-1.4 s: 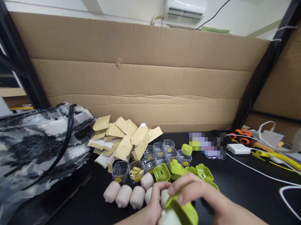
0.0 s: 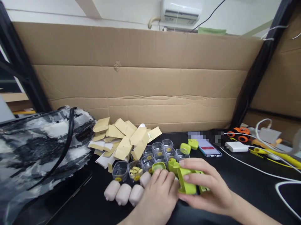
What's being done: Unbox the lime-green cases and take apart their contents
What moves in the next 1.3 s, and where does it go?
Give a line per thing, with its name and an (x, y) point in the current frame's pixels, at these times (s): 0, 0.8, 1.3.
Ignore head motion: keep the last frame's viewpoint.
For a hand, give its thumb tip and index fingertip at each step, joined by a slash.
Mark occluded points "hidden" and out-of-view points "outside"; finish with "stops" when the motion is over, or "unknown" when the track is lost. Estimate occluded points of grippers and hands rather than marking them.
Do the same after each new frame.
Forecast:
lime-green case shell: (187, 181) (171, 178) (180, 192)
left hand: (174, 190)/(179, 186) (181, 180)/(175, 179) (172, 183)/(172, 184)
right hand: (182, 193)/(184, 178) (179, 180)/(181, 180) (182, 198)/(173, 175)

